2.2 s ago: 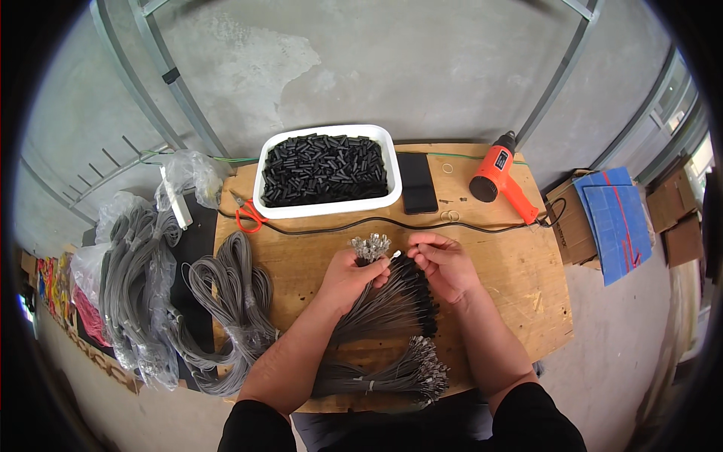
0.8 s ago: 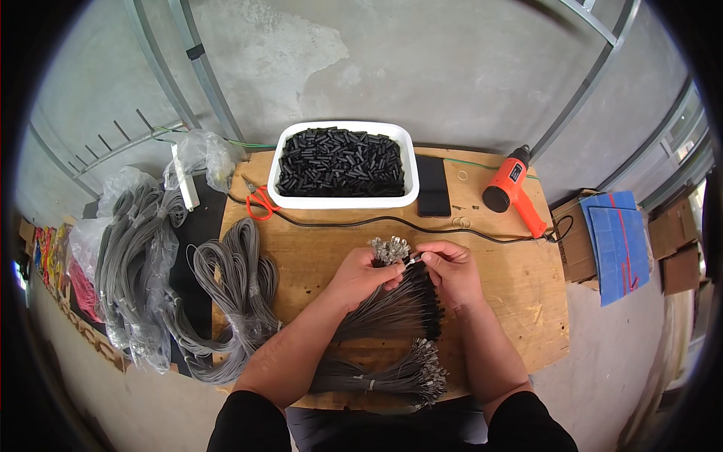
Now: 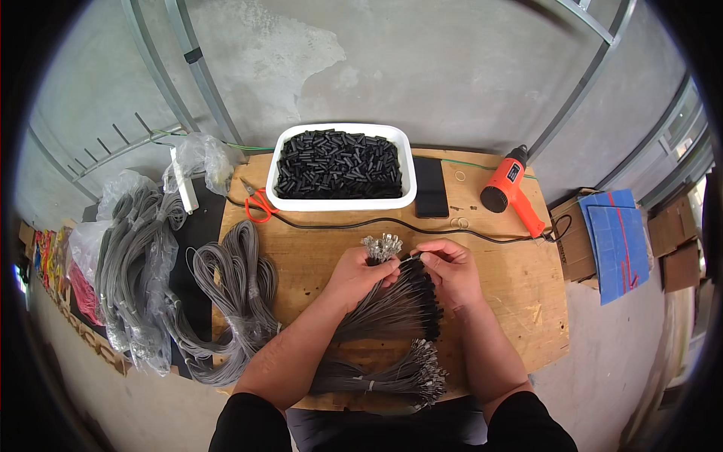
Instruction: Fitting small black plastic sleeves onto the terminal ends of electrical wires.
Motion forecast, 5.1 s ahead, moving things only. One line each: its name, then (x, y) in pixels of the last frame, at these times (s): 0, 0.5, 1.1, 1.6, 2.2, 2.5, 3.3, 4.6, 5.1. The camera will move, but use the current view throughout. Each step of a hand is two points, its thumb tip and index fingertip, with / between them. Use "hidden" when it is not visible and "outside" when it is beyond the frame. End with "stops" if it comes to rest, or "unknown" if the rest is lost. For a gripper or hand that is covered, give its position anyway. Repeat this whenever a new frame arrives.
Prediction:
small black plastic sleeve: hidden hidden hidden hidden hidden (439, 243) (412, 258) stops
right hand: (425, 255)/(421, 246) (432, 248)/(422, 252) (437, 246)/(430, 245) (418, 261)/(413, 251) (414, 266)/(415, 262) (442, 244)/(438, 235) (419, 260)/(416, 249) (418, 259)/(411, 248) (422, 259)/(418, 251)

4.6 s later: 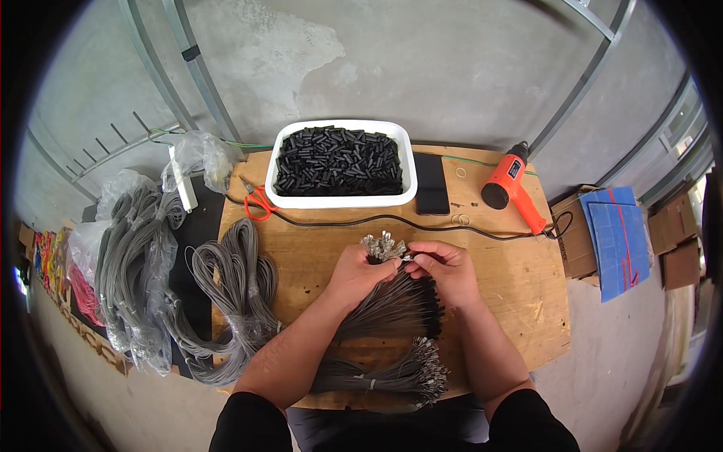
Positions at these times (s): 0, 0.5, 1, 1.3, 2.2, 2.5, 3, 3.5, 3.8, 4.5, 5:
left hand: (397, 260)/(395, 263) (400, 260)/(397, 264) (401, 261)/(399, 265) (403, 263)/(400, 266) (403, 267)/(402, 269) (405, 266)/(403, 266) (390, 250)/(390, 252) (390, 245)/(393, 245) (392, 248)/(395, 244) (396, 258)/(397, 251) (400, 257)/(403, 251)
right hand: (419, 257)/(411, 246) (423, 256)/(418, 248) (424, 255)/(420, 251) (423, 256)/(419, 252) (430, 248)/(422, 255) (444, 236)/(434, 247) (409, 261)/(405, 256) (417, 256)/(416, 262) (419, 268)/(420, 269) (348, 182)/(352, 161) (357, 161)/(353, 153)

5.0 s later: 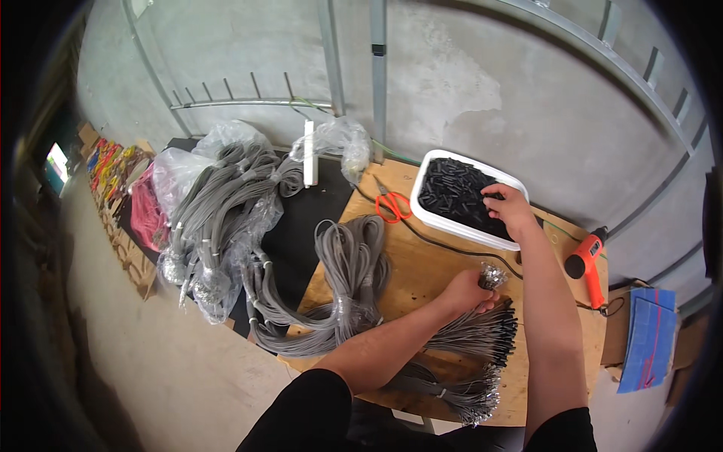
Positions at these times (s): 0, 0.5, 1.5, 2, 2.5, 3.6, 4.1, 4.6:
handful of black plastic sleeves: (493, 202) (507, 205) (524, 306) stops
small black plastic sleeve: hidden hidden hidden hidden hidden (527, 291) (516, 294) (510, 297)
left hand: (492, 293)/(495, 289) (489, 292)/(490, 287) (493, 304)/(493, 300) (490, 302)/(492, 298) (493, 308)/(494, 300) (495, 296)/(492, 296) stops
right hand: (482, 201)/(480, 194) (506, 188)/(500, 189) (517, 292)/(510, 288) (512, 305)/(509, 299) (506, 303)/(506, 303) (535, 290)/(529, 290) (523, 294)/(518, 290) (514, 301)/(517, 295)

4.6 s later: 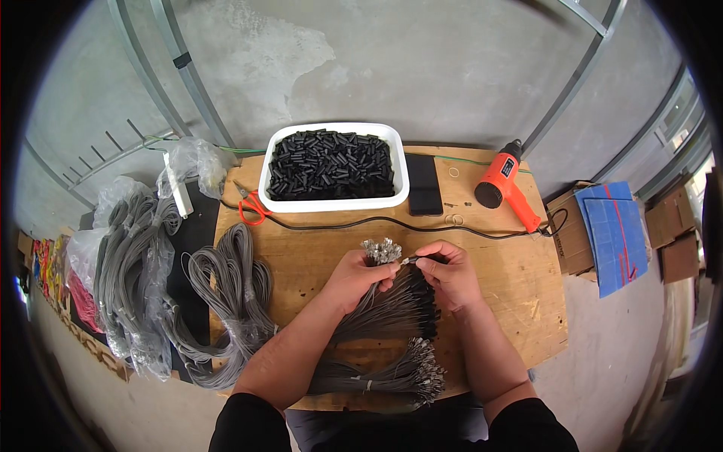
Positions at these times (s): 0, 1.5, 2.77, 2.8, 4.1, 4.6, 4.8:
left hand: (395, 265)/(396, 264) (399, 270)/(397, 268) (402, 281)/(401, 274) (402, 281)/(401, 274) (393, 265)/(392, 266) stops
right hand: (420, 261)/(421, 253) (429, 253)/(422, 257) (413, 268)/(410, 263) (412, 268)/(410, 264) (421, 257)/(417, 254) stops

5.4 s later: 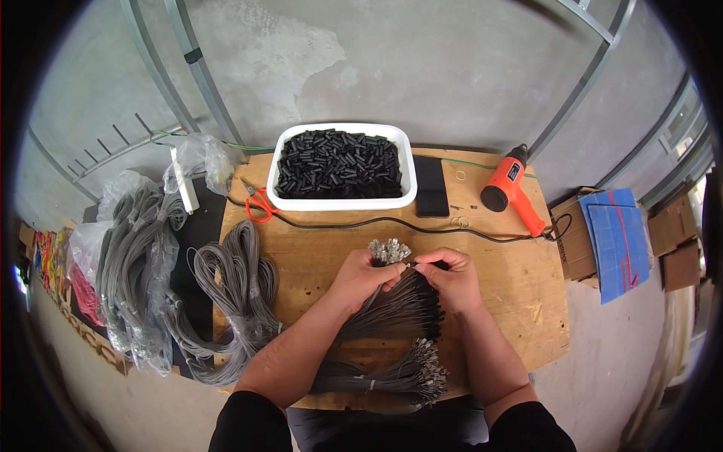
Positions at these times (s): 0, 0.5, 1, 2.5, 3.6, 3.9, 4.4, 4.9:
right hand: (420, 266)/(419, 260) (431, 256)/(424, 255) (429, 261)/(420, 265) (419, 263)/(417, 263) (436, 252)/(424, 246) (426, 259)/(423, 254) stops

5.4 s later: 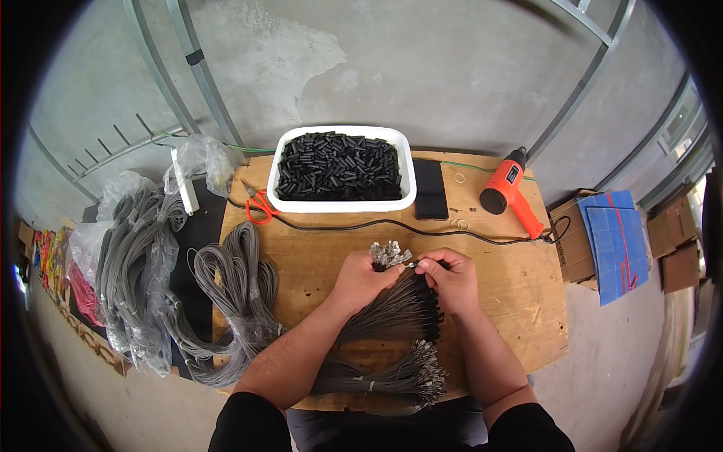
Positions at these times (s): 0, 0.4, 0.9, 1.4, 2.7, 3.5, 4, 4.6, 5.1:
small black plastic sleeve: hidden hidden hidden hidden hidden (450, 242) (421, 259) (415, 262) (415, 265)
right hand: (422, 261)/(420, 259) (425, 259)/(424, 259) (428, 257)/(423, 262) (430, 257)/(423, 262) (451, 245)/(443, 239) (459, 241)/(452, 242) (429, 258)/(427, 250) (422, 262)/(420, 254) (422, 263)/(419, 257)

